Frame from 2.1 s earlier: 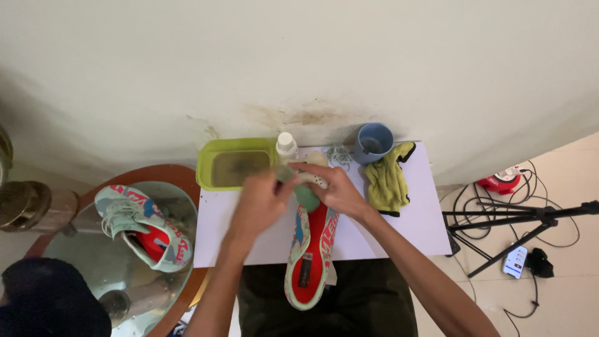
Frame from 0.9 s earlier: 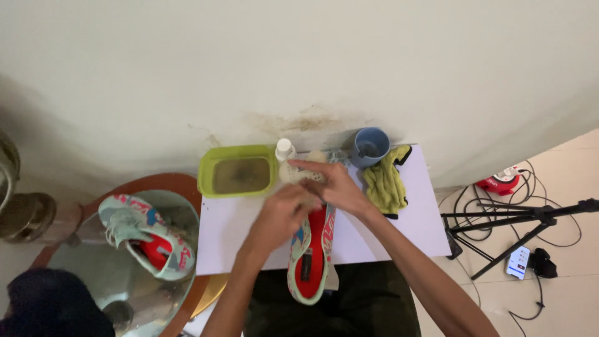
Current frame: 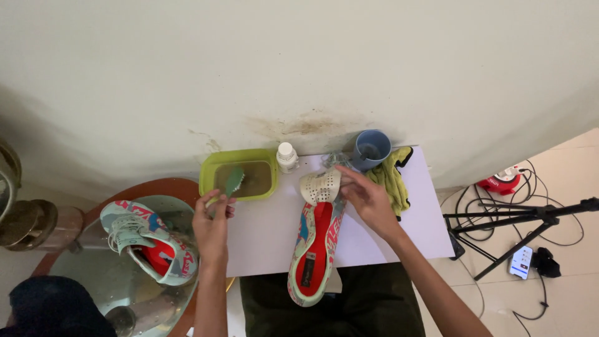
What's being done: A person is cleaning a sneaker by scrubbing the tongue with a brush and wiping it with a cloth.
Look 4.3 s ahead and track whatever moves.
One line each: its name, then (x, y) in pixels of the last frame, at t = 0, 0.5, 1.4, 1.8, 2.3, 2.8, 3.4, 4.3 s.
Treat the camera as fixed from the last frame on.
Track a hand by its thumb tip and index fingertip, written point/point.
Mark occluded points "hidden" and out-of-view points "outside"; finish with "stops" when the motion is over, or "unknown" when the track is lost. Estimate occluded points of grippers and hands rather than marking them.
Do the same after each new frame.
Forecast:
yellow-green cloth with black trim: (391, 181) (393, 176) (394, 221) (351, 222) (329, 223) (329, 218) (332, 195) (325, 191)
left hand: (223, 197)/(218, 191) (235, 203)/(230, 192) (238, 210)/(213, 190) (233, 207)/(222, 194) (297, 214)/(299, 187) (302, 190)/(307, 185) (307, 175)/(310, 165) (313, 163)/(309, 168)
right hand: (340, 192)/(335, 167) (378, 193)/(396, 164) (420, 193)/(412, 192) (381, 192)/(361, 184) (357, 225)/(332, 224) (345, 218)/(339, 217) (349, 186)/(336, 164) (331, 178)/(337, 153)

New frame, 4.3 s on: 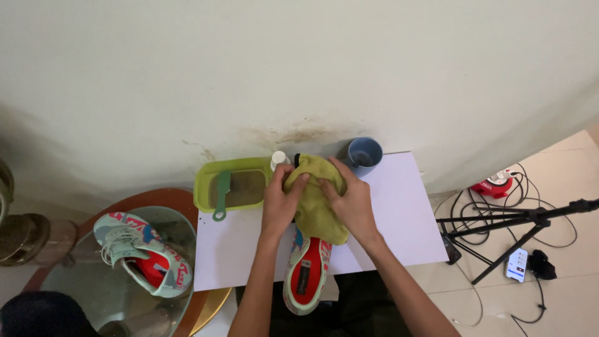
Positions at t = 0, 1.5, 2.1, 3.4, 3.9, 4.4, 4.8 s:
yellow-green cloth with black trim: (316, 198) (319, 196) (328, 202) (323, 192) (321, 190) (315, 189) (311, 183)
left hand: (305, 171)/(301, 175) (315, 183)/(305, 168) (332, 218)/(328, 188) (330, 198)/(317, 183) (312, 171)/(313, 195) (308, 170)/(311, 176) (310, 172)/(307, 174)
right hand: (323, 184)/(328, 160) (313, 186)/(326, 181) (327, 178)/(323, 164) (325, 184)/(330, 194) (332, 170)/(330, 195) (324, 167)/(325, 192) (325, 176)/(314, 169)

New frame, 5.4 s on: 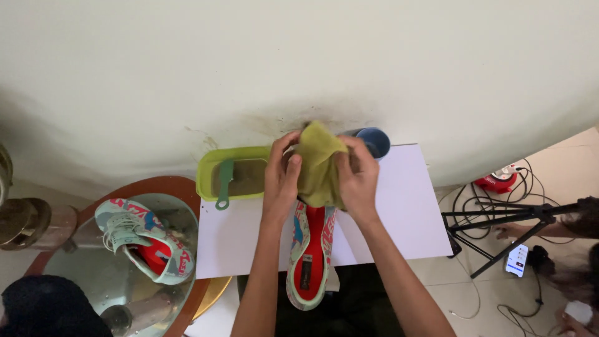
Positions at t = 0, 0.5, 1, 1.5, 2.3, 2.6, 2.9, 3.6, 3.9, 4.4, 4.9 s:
green scrub brush: (225, 183) (225, 183) (225, 183) (225, 183) (225, 183) (222, 178) (224, 179) (226, 184) (231, 191) (307, 173) (319, 166)
yellow-green cloth with black trim: (319, 164) (402, 196) (369, 208) (379, 205) stops
left hand: (299, 153)/(301, 131) (345, 247)/(312, 169) (297, 179)/(292, 175) (301, 173)/(304, 180) (281, 174)/(285, 172) (224, 177)/(214, 173) (228, 187)/(218, 196) (221, 196)/(222, 187) (228, 202)/(226, 191) (306, 190)/(299, 166) (317, 186)/(310, 159)
right hand: (341, 150)/(335, 139) (450, 173)/(442, 170) (377, 191)/(374, 175) (324, 170)/(319, 187) (316, 183)/(309, 174) (313, 183)/(307, 175) (302, 195)/(302, 193) (307, 190)/(304, 192) (311, 194)/(303, 183) (310, 191)/(304, 164) (315, 192)/(311, 174)

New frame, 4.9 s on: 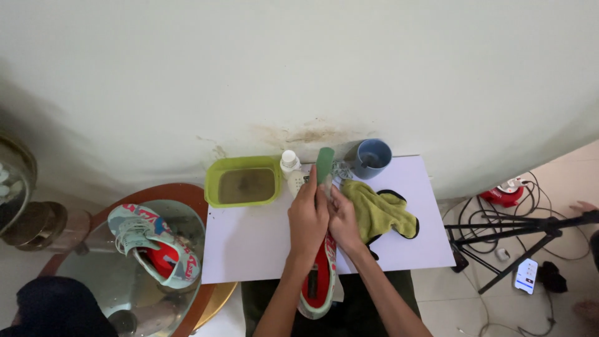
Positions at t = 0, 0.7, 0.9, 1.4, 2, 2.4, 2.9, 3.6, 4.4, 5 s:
green scrub brush: (323, 172) (316, 190) (324, 190) (324, 189) (326, 186) (322, 203) (316, 191) (325, 190) (315, 177) (315, 182)
left hand: (321, 191)/(314, 166) (312, 205)/(308, 179) (321, 207)/(317, 183) (321, 207)/(318, 183) (323, 203)/(319, 177) (320, 216)/(315, 191) (315, 203)/(310, 179) (325, 202)/(320, 178) (315, 186)/(310, 165) (312, 194)/(310, 171)
right hand: (319, 198)/(315, 180) (325, 193)/(322, 171) (323, 200)/(319, 176) (320, 203)/(316, 176) (319, 201)/(314, 179) (320, 203)/(317, 180) (325, 198)/(319, 177) (324, 203)/(316, 199) (329, 201)/(325, 174) (329, 199)/(325, 174)

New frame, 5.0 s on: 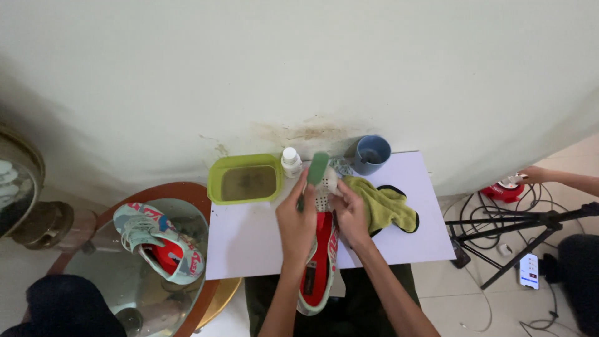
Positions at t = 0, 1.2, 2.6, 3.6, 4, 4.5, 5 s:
green scrub brush: (314, 177) (321, 195) (321, 185) (329, 197) (329, 183) (327, 172) (328, 171)
left hand: (311, 189)/(309, 167) (310, 211)/(306, 192) (316, 199)/(318, 188) (320, 209)/(323, 210) (317, 198)/(318, 192) (320, 188)/(317, 180) (320, 182)/(318, 175)
right hand: (329, 194)/(325, 170) (328, 197)/(327, 168) (325, 202)/(326, 171) (332, 209)/(323, 178) (329, 200)/(326, 170) stops

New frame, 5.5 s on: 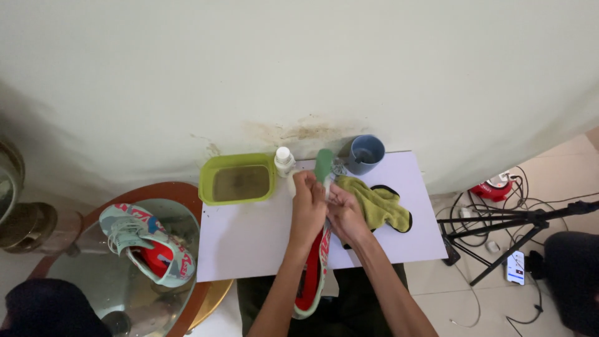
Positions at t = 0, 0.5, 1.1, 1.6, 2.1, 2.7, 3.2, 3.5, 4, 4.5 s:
green scrub brush: (322, 172) (322, 177) (320, 172) (318, 164) (323, 177) (311, 195) (295, 192) (302, 196) (313, 204) (303, 192)
left hand: (314, 185)/(312, 179) (314, 188)/(314, 184) (310, 184)/(309, 177) (313, 177)/(310, 170) (312, 187)/(310, 179) (302, 193)/(302, 197) (285, 190)/(282, 191) (293, 192)/(291, 195) (306, 198)/(302, 202) (295, 190)/(289, 197)
right hand: (319, 212)/(315, 177) (316, 202)/(312, 173) (319, 200)/(317, 168) (316, 199)/(316, 167) (321, 196)/(322, 170) (326, 178)/(317, 180) (323, 176)/(313, 179) stops

